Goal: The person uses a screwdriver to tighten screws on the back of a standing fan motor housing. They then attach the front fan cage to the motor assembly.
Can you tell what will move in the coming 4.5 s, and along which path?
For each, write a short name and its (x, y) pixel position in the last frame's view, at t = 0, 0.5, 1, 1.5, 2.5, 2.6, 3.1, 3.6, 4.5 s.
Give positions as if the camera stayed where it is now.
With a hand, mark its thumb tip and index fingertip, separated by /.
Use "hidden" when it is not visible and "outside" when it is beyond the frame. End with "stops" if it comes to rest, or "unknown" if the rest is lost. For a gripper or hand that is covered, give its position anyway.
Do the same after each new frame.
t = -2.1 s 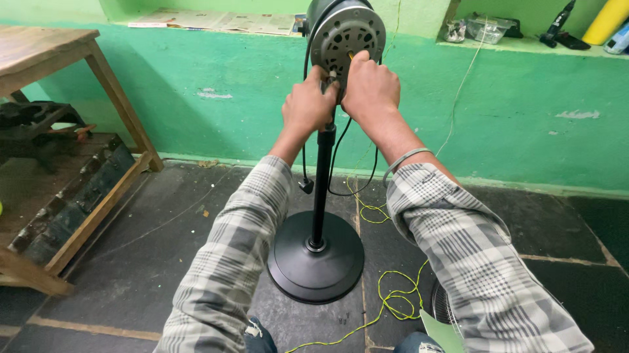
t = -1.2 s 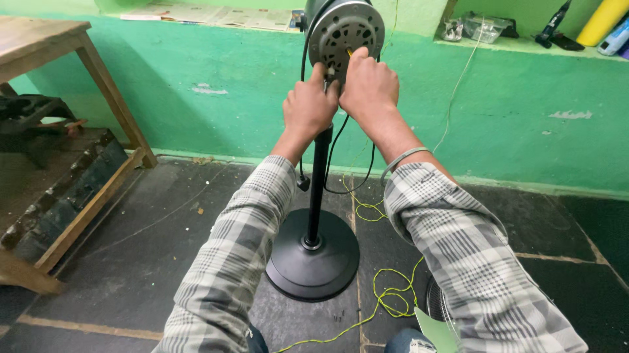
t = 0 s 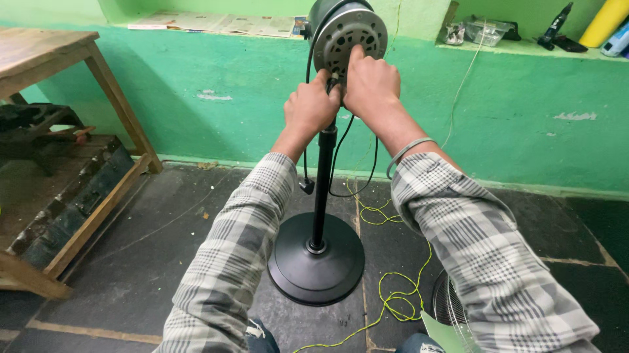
left hand: (339, 90)/(327, 77) (341, 89)/(330, 84) (339, 85)/(328, 79) (340, 86)/(331, 77) (333, 91)/(322, 87) (333, 96)/(321, 89) (335, 89)/(325, 79) (340, 79)/(326, 78) (340, 84)/(328, 70)

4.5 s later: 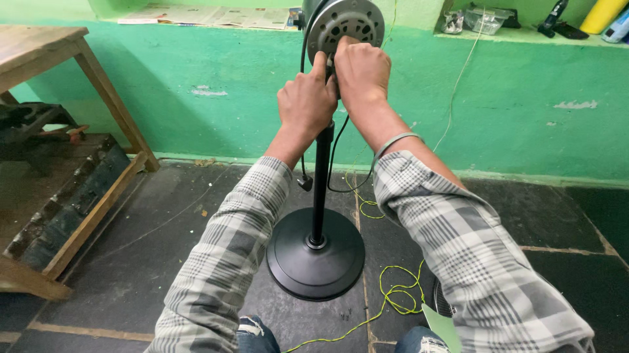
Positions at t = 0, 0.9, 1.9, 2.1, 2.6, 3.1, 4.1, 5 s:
left hand: (333, 78)/(321, 63) (335, 71)/(322, 65) (333, 75)/(319, 67) (333, 68)/(321, 63) (333, 78)/(320, 69) (331, 81)/(319, 75) stops

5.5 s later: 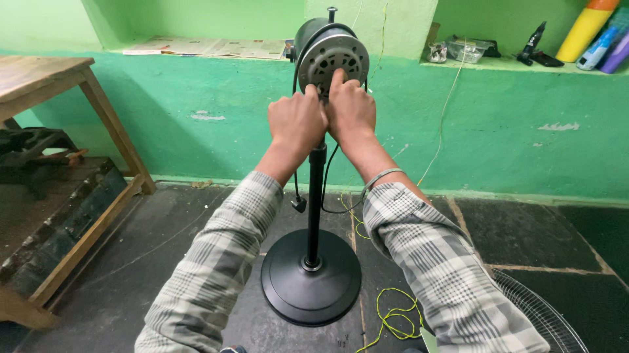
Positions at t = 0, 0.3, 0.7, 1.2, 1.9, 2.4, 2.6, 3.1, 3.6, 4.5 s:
black-handled screwdriver: (321, 96) (320, 89) (316, 95) (319, 86) (321, 77) (319, 77) (319, 77) (315, 76) (316, 75) hidden
left hand: (317, 103)/(309, 104) (318, 97)/(309, 100) (321, 104)/(307, 105) (324, 96)/(310, 95) (323, 86)/(311, 81) (322, 89)/(308, 89) (321, 88)/(309, 88) (316, 84)/(308, 81) (316, 85)/(307, 79) (314, 86)/(309, 88)
right hand: (335, 95)/(344, 81) (323, 94)/(343, 79) (330, 100)/(344, 81) (332, 90)/(343, 81) (325, 89)/(343, 81) (323, 90)/(342, 80) (324, 89)/(342, 80) (323, 97)/(341, 80) (324, 100)/(342, 80) (338, 83)/(345, 82)

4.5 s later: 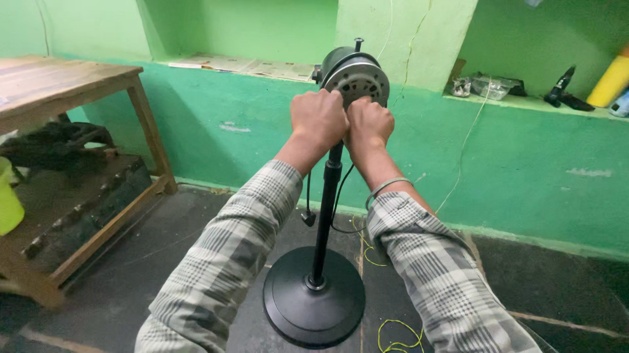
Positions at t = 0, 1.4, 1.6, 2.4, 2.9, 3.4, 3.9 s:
left hand: (336, 111)/(332, 113) (344, 114)/(334, 104) (342, 109)/(339, 106) (347, 114)/(337, 107) (345, 116)/(343, 111) (349, 115)/(343, 112) (353, 115)/(339, 113)
right hand: (360, 111)/(366, 111) (359, 126)/(370, 112) (362, 113)/(372, 109) (357, 119)/(373, 110) (369, 113)/(375, 110) (364, 115)/(378, 111) (360, 118)/(378, 112)

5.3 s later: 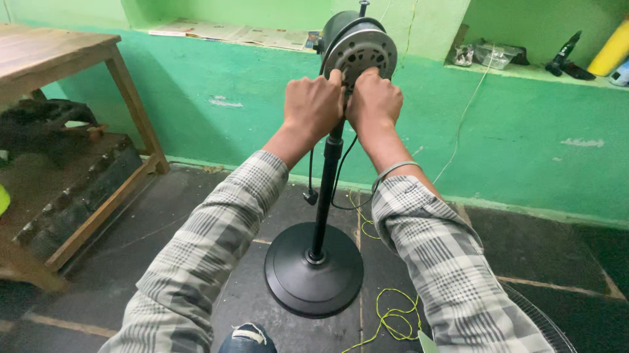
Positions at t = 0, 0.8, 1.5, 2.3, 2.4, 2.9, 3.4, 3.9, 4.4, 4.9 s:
black-handled screwdriver: (344, 84) (344, 80) (340, 84) (338, 85) (339, 84) (336, 84) (343, 75) stops
right hand: (355, 93)/(373, 82) (363, 83)/(370, 79) (365, 83)/(368, 80) (366, 81)/(368, 79) (365, 81)/(368, 80) (358, 93)/(370, 80) (355, 83)/(369, 82) stops

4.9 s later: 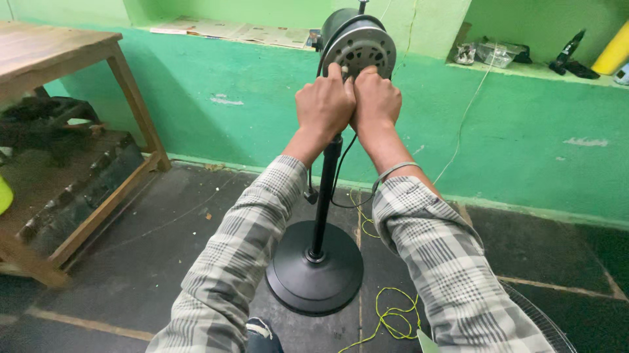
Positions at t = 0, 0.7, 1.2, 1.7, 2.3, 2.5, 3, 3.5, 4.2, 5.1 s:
black-handled screwdriver: (345, 73) (339, 71) (333, 78) (333, 78) (329, 78) (327, 74) (332, 80) stops
left hand: (351, 79)/(337, 79) (346, 73)/(337, 82) (339, 73)/(336, 77) stops
right hand: (356, 81)/(370, 83) (356, 84)/(371, 84) (356, 85)/(365, 81) (349, 90)/(369, 62) (351, 90)/(365, 97) (349, 130)/(362, 139) (355, 76)/(366, 93) (365, 98)/(371, 93) (365, 100)/(365, 105) (364, 103)/(371, 93)

